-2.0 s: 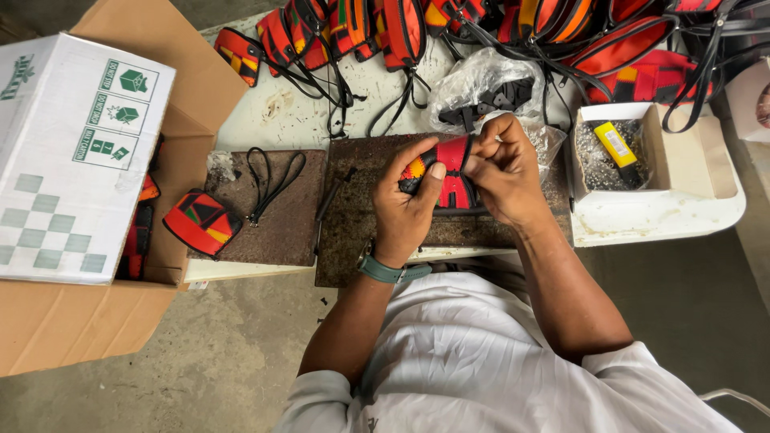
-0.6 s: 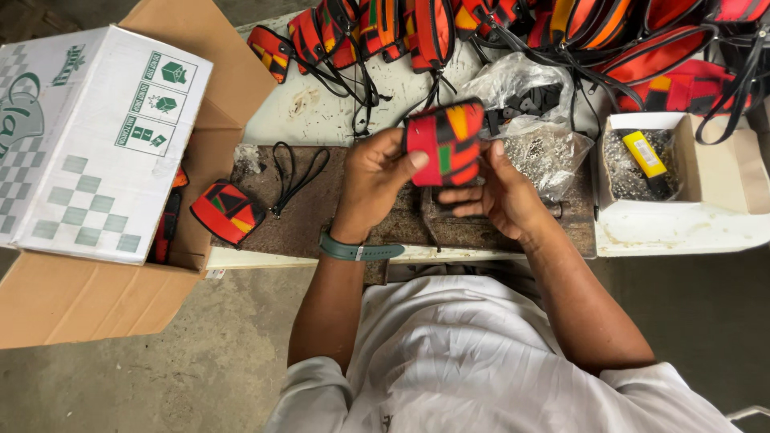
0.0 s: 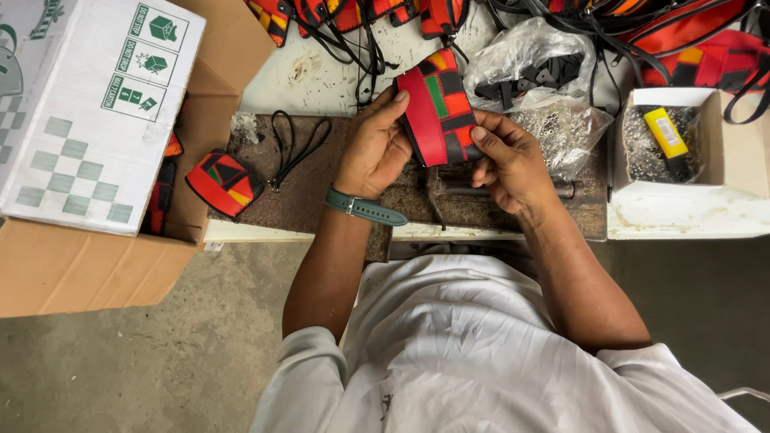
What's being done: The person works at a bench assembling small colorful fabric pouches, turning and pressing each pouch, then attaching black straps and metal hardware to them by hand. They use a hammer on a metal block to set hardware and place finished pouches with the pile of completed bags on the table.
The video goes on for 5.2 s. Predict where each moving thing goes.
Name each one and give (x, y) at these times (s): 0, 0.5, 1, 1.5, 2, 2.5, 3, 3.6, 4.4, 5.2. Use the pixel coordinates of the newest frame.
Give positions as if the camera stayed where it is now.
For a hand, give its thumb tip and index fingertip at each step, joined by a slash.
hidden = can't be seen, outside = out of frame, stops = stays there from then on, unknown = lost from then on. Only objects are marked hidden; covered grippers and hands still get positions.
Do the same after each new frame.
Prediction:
red patchwork pouch: (438, 111) (463, 111) (453, 118) (451, 119) (417, 122) (417, 104) (421, 88) stops
black wrist strap with metal ring: (303, 149) (303, 149) (303, 149) (303, 149) (303, 149) (303, 149) (303, 149) (315, 141) (377, 109) (430, 232)
black wrist strap with metal ring: (283, 141) (283, 141) (283, 141) (283, 141) (283, 141) (283, 141) (283, 141) (285, 129) (353, 122) (353, 122)
left hand: (400, 95)/(414, 80) (444, 143)/(452, 121) (444, 147)/(449, 139) (434, 141)/(439, 137) (415, 137)/(417, 132) (415, 128)/(412, 125) (431, 109)/(424, 100) (311, 165)/(301, 154) (381, 137)/(370, 123) (448, 191)/(455, 194)
right hand: (479, 129)/(467, 119) (504, 131)/(484, 97) (475, 134)/(485, 99) (463, 136)/(478, 101) (438, 140)/(447, 107) (446, 140)/(456, 101) (453, 157)/(458, 134) (444, 163)/(445, 147) (448, 165)/(448, 152) (468, 188)/(466, 181)

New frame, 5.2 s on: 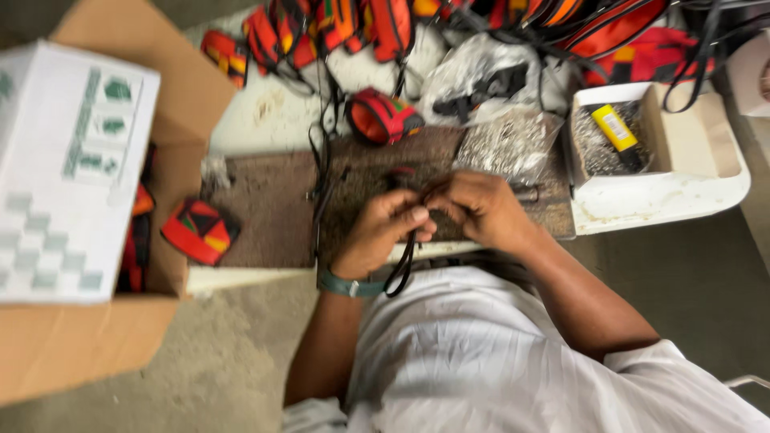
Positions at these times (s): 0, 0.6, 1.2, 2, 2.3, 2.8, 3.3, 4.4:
black wrist strap with metal ring: (405, 253) (425, 231) (424, 220) (420, 212) (418, 219) (413, 228) (414, 225) (415, 206)
small black leather tab: hidden hidden (481, 116) (451, 151) (448, 168) (451, 173) (449, 165) (470, 151)
left hand: (419, 210)/(427, 210) (436, 188)/(441, 177) (425, 180)/(429, 172) (413, 174)/(421, 165) (419, 172)/(419, 168) (429, 179)/(427, 167) (429, 169)/(426, 163) (403, 146)/(430, 142)
right hand: (437, 205)/(434, 199) (491, 90)/(493, 82) (476, 124)/(482, 101) (462, 156)/(464, 146) (446, 178)/(453, 145) (453, 187)/(460, 141) (471, 164)/(473, 136) (466, 161)/(466, 145)

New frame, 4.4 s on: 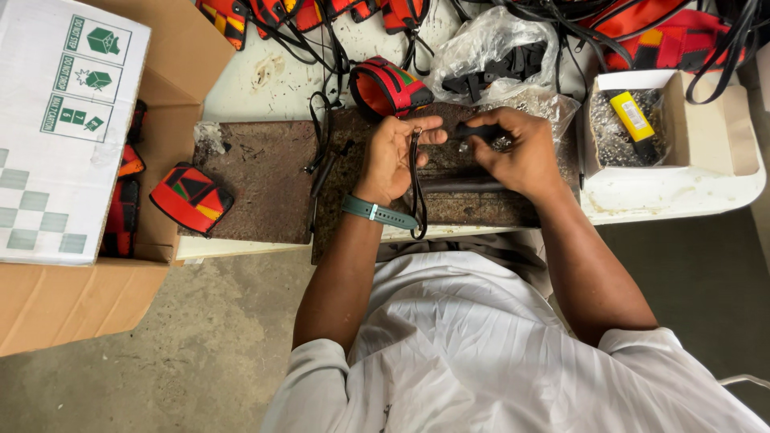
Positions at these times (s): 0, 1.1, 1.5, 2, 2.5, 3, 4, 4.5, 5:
black wrist strap with metal ring: (416, 186) (437, 201) (431, 211) (437, 222) (449, 208) (464, 186) (450, 180) stops
small black leather tab: (478, 131) (457, 155) (446, 169) (450, 184) (458, 203) (469, 182) (454, 178) (461, 181) (461, 178)
left hand: (408, 122)/(436, 120) (441, 165)/(447, 151) (443, 178)/(443, 164) (436, 190)/(441, 173) (447, 217)/(445, 197) (457, 198)/(457, 176) (450, 192)/(450, 166) stops
right hand: (473, 142)/(474, 124) (463, 167)/(466, 157) (452, 181)/(453, 177) (458, 194)/(464, 189) (464, 214)/(475, 212) (474, 192)/(481, 185) (466, 191)/(475, 184) (467, 188)/(482, 185) (469, 189)/(484, 184)

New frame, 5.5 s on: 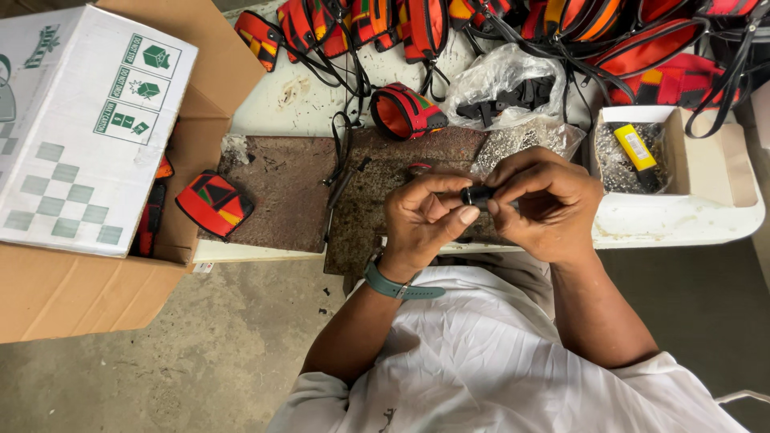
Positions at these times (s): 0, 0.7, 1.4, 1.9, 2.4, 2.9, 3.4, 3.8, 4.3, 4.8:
black wrist strap with metal ring: (467, 196) (458, 191) (455, 189) (451, 198) (456, 198) (457, 191) (456, 193) (454, 193) (460, 202) (467, 217)
small black leather tab: (479, 195) (469, 190) (471, 187) (468, 195) (470, 195) (463, 190) (451, 192) (455, 192) (447, 202) (451, 211)
left hand: (468, 211)/(465, 185) (460, 205)/(450, 181) (460, 205)/(450, 176) (456, 210)/(445, 184) (456, 211)/(450, 189) (456, 207)/(454, 181) (456, 204)/(454, 181) (454, 204)/(452, 179) (456, 213)/(455, 189) (454, 221)/(444, 182)
right hand: (487, 204)/(503, 197) (474, 201)/(493, 193) (474, 201)/(499, 184) (467, 205)/(497, 191) (473, 203)/(504, 195) (472, 200)/(489, 189) (466, 200)/(478, 193) (469, 195)/(482, 182) (469, 202)/(477, 197) (456, 238)/(453, 203)

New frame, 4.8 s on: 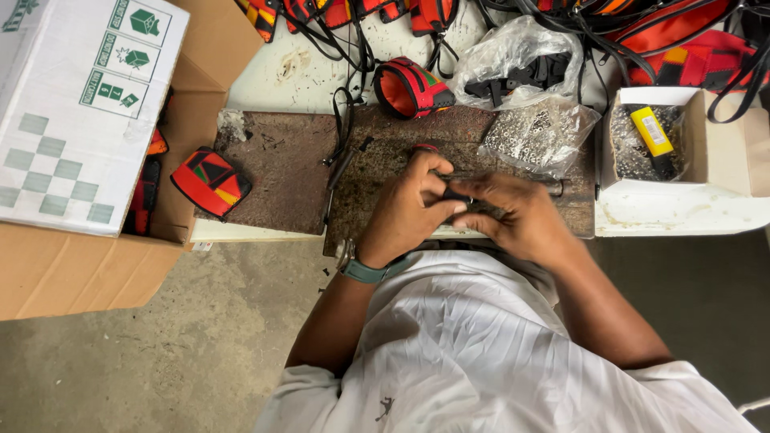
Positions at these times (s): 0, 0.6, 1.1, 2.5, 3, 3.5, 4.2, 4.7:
red patchwork pouch: (411, 88) (415, 87) (450, 124) (456, 138) (461, 131) (446, 126) (452, 109) (469, 108)
black wrist strap with metal ring: (472, 202) (529, 165) (492, 216) (444, 225) (446, 215) (439, 206) (455, 196) (458, 205)
small black leather tab: (456, 195) (487, 166) (476, 157) (445, 174) (454, 143) (447, 149) (452, 131) (470, 147)
left hand: (458, 205)/(449, 164) (424, 93)/(412, 98) (451, 142)/(456, 145) (445, 160)/(449, 156) (448, 128)/(455, 122) (443, 139)/(448, 132) (446, 118)/(454, 108) (469, 132)/(471, 129)
right hand: (460, 224)/(458, 187) (502, 142)/(496, 147) (486, 152)/(490, 147) (602, 145)/(600, 139) (638, 139)/(645, 144) (636, 137)/(641, 138) (639, 108)/(639, 106) (516, 150)/(528, 146)

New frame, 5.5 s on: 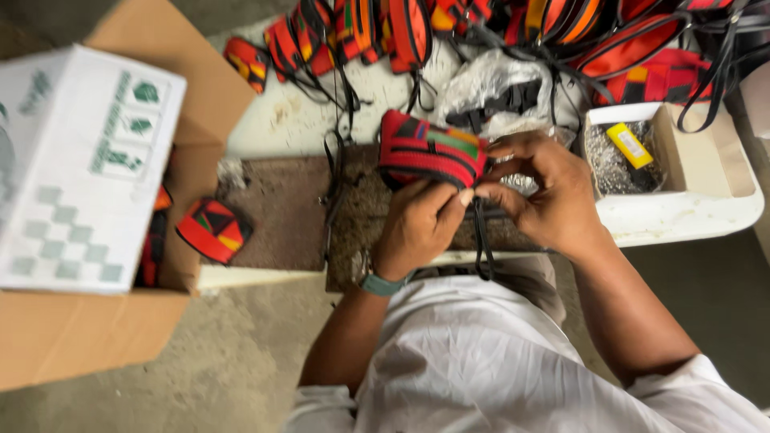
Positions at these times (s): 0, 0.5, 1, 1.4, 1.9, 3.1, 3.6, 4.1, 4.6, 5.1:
red patchwork pouch: (433, 153) (440, 188) (451, 188) (447, 182) (451, 185) (465, 170) (463, 169) (462, 174) (466, 170) (476, 170)
black wrist strap with metal ring: (481, 238) (489, 270) (535, 90) (552, 148) (519, 130) (454, 102) (447, 110) (448, 117) (452, 123) (461, 107)
small black leather tab: (474, 192) (469, 190) (465, 164) (448, 163) (452, 173) (451, 160) (448, 156) (450, 161) (456, 164) (468, 170)
left hand: (471, 193)/(464, 191) (450, 185)/(452, 197) (454, 199)/(461, 185) (450, 201)/(449, 195) (452, 195)/(448, 192) (450, 176)/(447, 173) (447, 169)/(446, 170) (449, 174)/(449, 174) (455, 177)/(452, 173) (469, 185)/(464, 177)
right hand: (481, 189)/(497, 158) (483, 197)/(483, 162) (480, 164)/(481, 158) (463, 175)/(468, 159) (458, 178)/(470, 164) (623, 159)/(630, 164) (636, 155)/(640, 162) (639, 155)/(627, 158) (650, 151)/(645, 148) (511, 193)/(524, 182)

